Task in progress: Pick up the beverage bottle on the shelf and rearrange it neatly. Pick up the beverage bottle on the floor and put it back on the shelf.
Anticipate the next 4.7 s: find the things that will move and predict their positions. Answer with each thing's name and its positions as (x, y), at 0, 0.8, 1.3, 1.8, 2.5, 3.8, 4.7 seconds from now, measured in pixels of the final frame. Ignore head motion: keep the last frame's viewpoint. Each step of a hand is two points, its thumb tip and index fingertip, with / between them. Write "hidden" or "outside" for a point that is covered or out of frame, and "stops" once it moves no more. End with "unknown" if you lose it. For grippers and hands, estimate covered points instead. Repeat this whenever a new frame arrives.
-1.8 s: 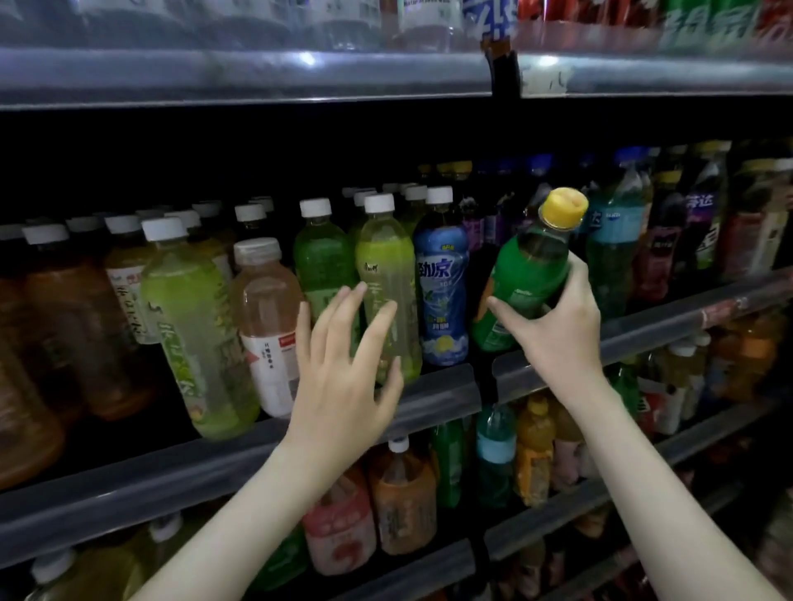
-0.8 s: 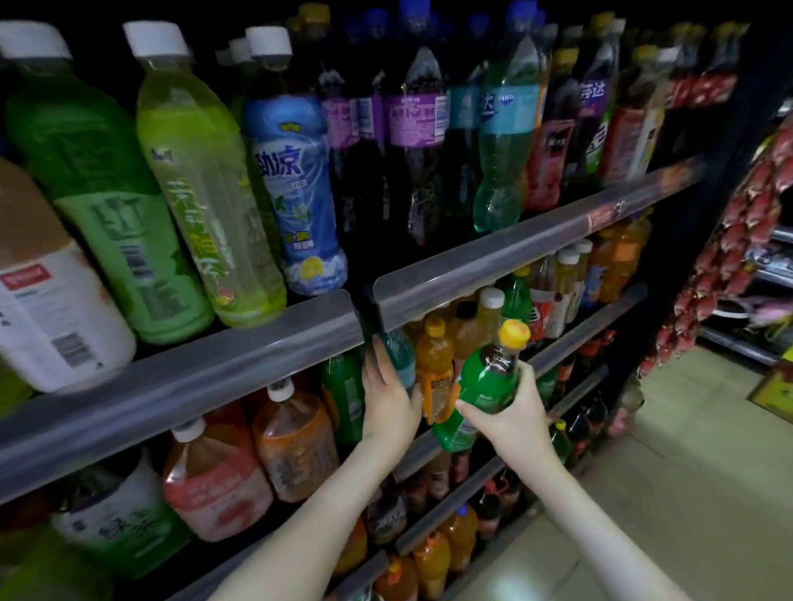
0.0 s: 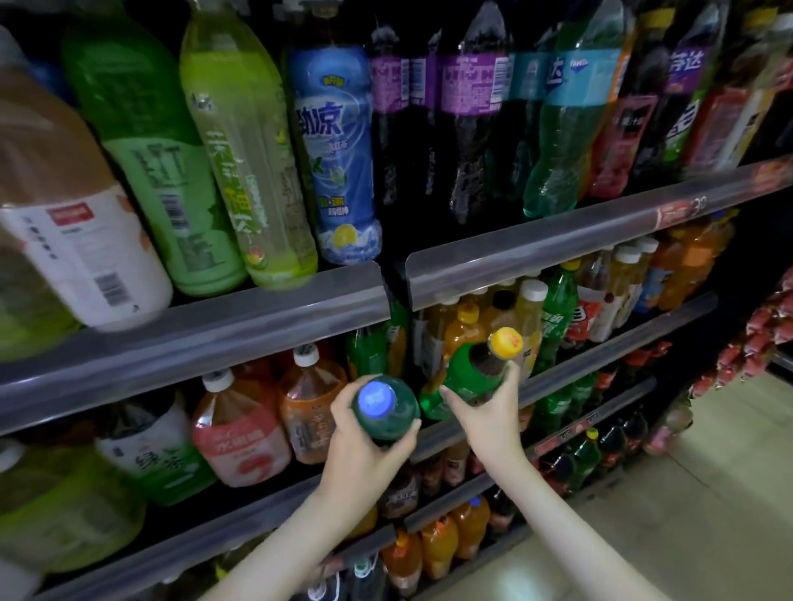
green soda bottle with yellow cap and orange-marked label: (471, 375) (416, 368) stops
teal Fanta bottle with blue cap: (384, 409) (328, 415) (214, 332) outside outside (100, 104) (304, 117)
light green tea bottle with white cap: (25, 310) (25, 310) (25, 310) (25, 310) (25, 310) (483, 78) (418, 129)
left hand: (414, 425)/(366, 381) (377, 426)/(328, 343) (284, 346)/(211, 221) outside outside (269, 228)/(91, 125) (367, 216)/(257, 81)
right hand: (439, 388)/(481, 350) (414, 375)/(440, 335) (217, 424)/(233, 313) outside outside (454, 61)/outside (340, 137)/outside

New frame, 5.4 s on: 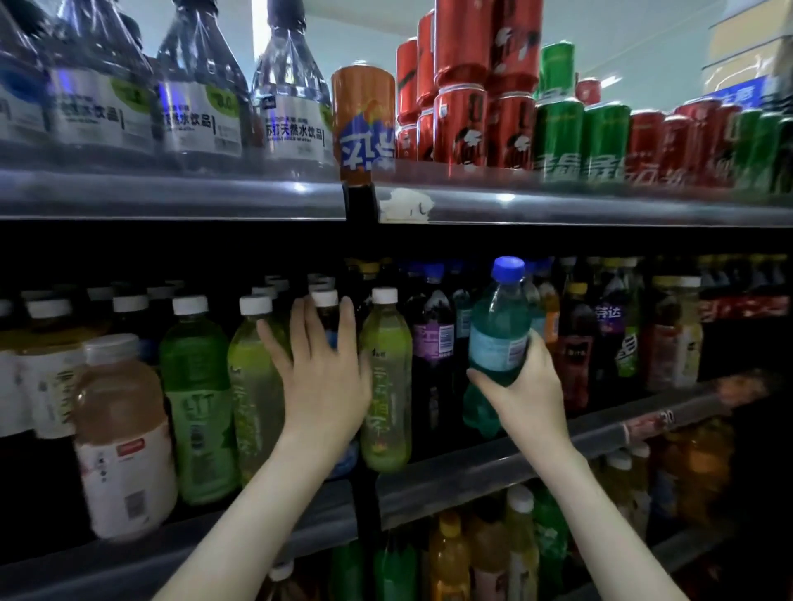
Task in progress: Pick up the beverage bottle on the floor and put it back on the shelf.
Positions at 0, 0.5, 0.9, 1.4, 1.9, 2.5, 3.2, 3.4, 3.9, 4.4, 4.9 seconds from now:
teal Fanta bottle with blue cap: (498, 349) (478, 345) stops
light green tea bottle with white cap: (385, 382) (385, 382) (385, 382) (386, 371) (322, 384) stops
blue-label iced tea bottle with white cap: (332, 372) (341, 377) (325, 389) (267, 417) (180, 454) (395, 451) (628, 445) (619, 449) (555, 543) (516, 591) (674, 571)
left hand: (357, 352)/(335, 302) (360, 357)/(348, 317) (360, 366)/(303, 328) (293, 393)/(223, 350) (187, 399)/(141, 344) (443, 412)/(403, 331) (463, 416)/(472, 352) (477, 429)/(479, 372) outside/(408, 557) outside/(417, 566) outside/(661, 569)
right hand: (468, 367)/(515, 322) (459, 375)/(510, 335) (410, 383)/(450, 337) (362, 406)/(411, 366) (300, 423)/(336, 368) (364, 488)/(387, 414) (605, 459)/(620, 417) (596, 464)/(610, 422) (546, 576)/(547, 524) outside/(509, 565) outside/(670, 557)

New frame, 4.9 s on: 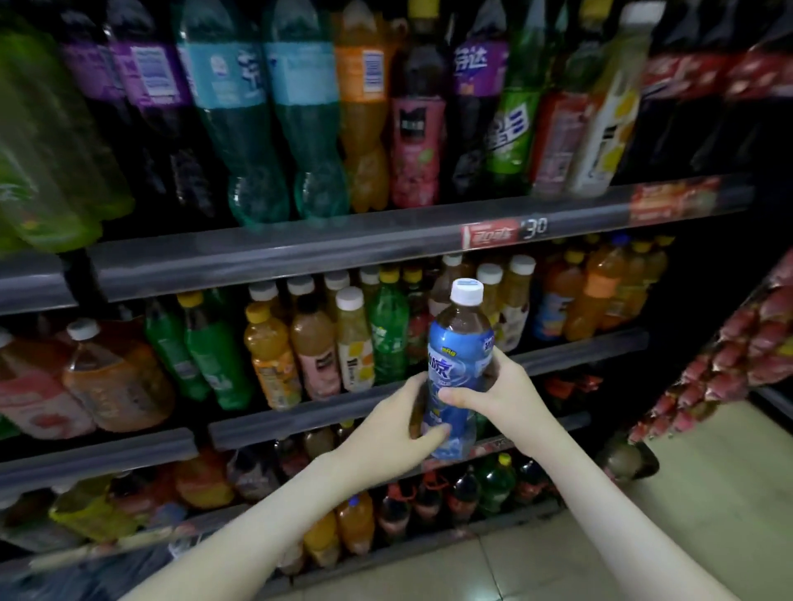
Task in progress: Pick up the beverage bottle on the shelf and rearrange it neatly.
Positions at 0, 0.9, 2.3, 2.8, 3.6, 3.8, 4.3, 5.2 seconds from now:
blue-label iced tea bottle with white cap: (457, 369) (547, 182) (562, 160) (534, 260) outside outside outside outside
dark juice bottle with pink label and yellow cap: (419, 112) (419, 112) (432, 103) (422, 120) outside outside outside hidden
left hand: (449, 422)/(441, 367) (347, 102)/(342, 37) (458, 101)/outside (468, 157)/(364, 11) outside outside outside (233, 444)/(231, 399)
right hand: (439, 398)/(448, 357) (510, 217)/(541, 173) (523, 198)/(561, 151) (504, 291)/(529, 241) outside outside outside (266, 447)/(279, 403)

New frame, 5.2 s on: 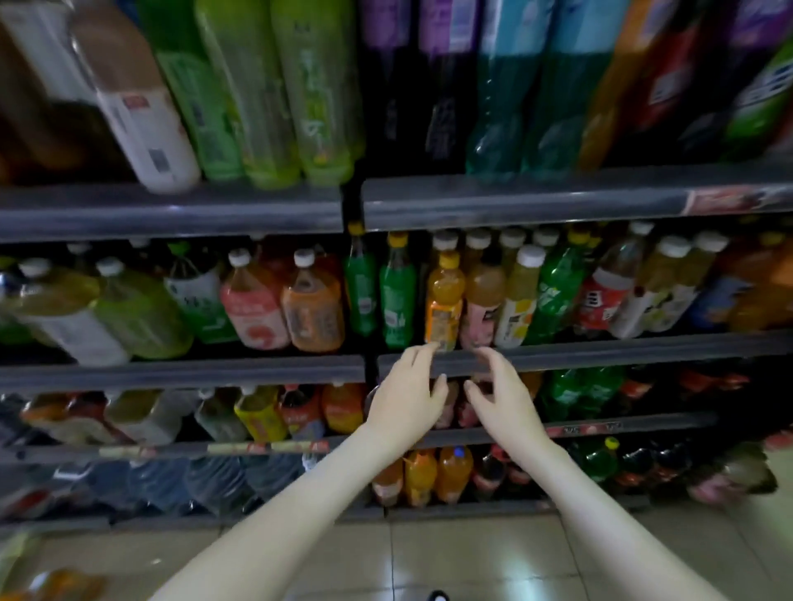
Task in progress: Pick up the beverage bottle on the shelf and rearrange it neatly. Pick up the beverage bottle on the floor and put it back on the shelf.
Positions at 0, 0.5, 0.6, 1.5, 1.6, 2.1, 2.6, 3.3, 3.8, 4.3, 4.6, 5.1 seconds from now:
green Sprite bottle with yellow cap: (559, 288) (559, 288) (559, 288) (588, 301) (587, 301) (531, 388) (495, 556) outside outside stops
left hand: (446, 368)/(440, 331) (494, 338)/(499, 292) (504, 328)/(511, 282) (585, 334)/(566, 275) (596, 335)/(568, 274) (537, 415)/(515, 357) (423, 582)/(422, 555) outside/(426, 600) (447, 425)/(449, 414) (413, 305)/(409, 264) (450, 310)/(445, 266) (462, 316)/(449, 281)
right hand: (467, 377)/(474, 342) (562, 328)/(577, 277) (564, 316)/(579, 263) (580, 317)/(607, 270) (584, 316)/(600, 267) (539, 375)/(547, 360) (504, 563)/(504, 547) outside/(484, 598) (469, 422)/(466, 409) (445, 301)/(455, 253) (454, 309)/(466, 253) (485, 301)/(490, 272)

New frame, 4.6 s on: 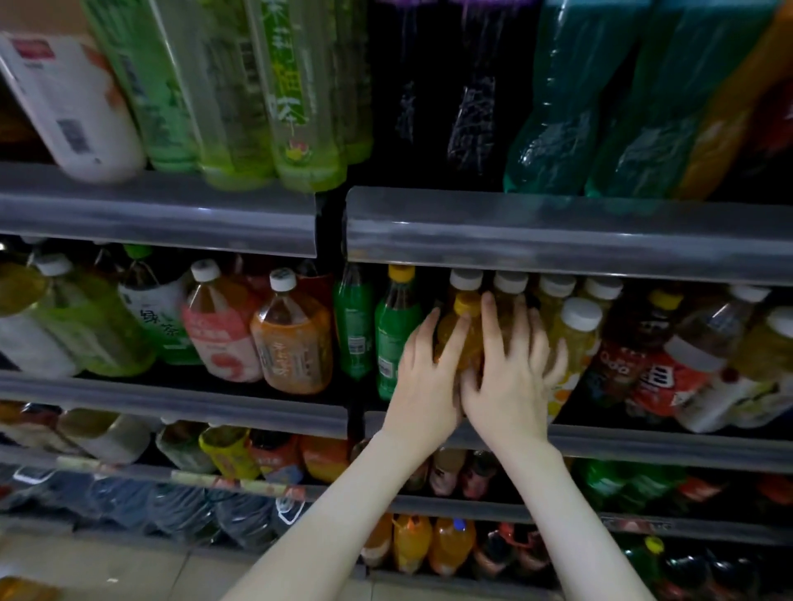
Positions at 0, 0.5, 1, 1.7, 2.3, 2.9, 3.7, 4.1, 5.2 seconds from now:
orange juice bottle with yellow cap: (462, 341) (456, 365) (406, 444) outside outside outside hidden hidden hidden
peach juice bottle with black cap and pink label: (506, 364) (514, 374) (520, 434) outside outside outside hidden hidden hidden
yellow juice bottle with white cap and lemon label: outside outside outside outside outside outside outside outside (628, 368)
left hand: (462, 372)/(462, 312) (478, 384)/(464, 336) (434, 463)/(396, 401) outside outside (419, 568)/(421, 527) outside outside (578, 397)/(555, 330)
right hand: (469, 370)/(493, 297) (512, 370)/(525, 329) (541, 433)/(550, 399) outside outside (442, 556)/(445, 527) outside outside (590, 411)/(624, 392)

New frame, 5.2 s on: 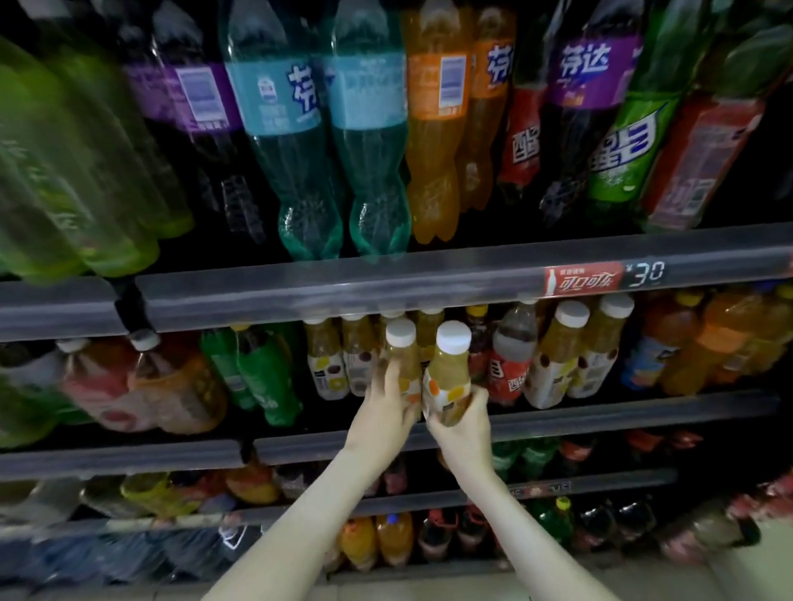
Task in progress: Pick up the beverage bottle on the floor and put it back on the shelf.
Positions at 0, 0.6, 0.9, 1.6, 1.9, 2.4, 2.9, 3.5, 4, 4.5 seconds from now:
clear soda bottle with red label and white cap: (511, 353) (511, 353) (510, 360) (549, 368) (563, 274) (384, 181) (551, 53) (567, 111) (581, 81) (581, 81)
grape Fanta bottle with purple label and yellow cap: (589, 84) (589, 84) (589, 84) (589, 84) (589, 84) (590, 71) (669, 103) outside (684, 94) (167, 93)
left hand: (417, 401)/(394, 347) (413, 389)/(368, 353) (454, 404)/(439, 366) (553, 423)/(530, 327) (586, 329)/(548, 248) (470, 250)/(402, 180) (607, 143)/(552, 45) (622, 128)/(549, 116) (530, 151)/(519, 73) (208, 202)/(114, 110)
right hand: (427, 411)/(454, 391) (463, 394)/(480, 360) (498, 356)/(505, 305) (535, 398)/(530, 333) (613, 326)/(568, 267) (537, 97)/outside (608, 127)/(750, 10) outside (607, 144)/outside (59, 148)/outside

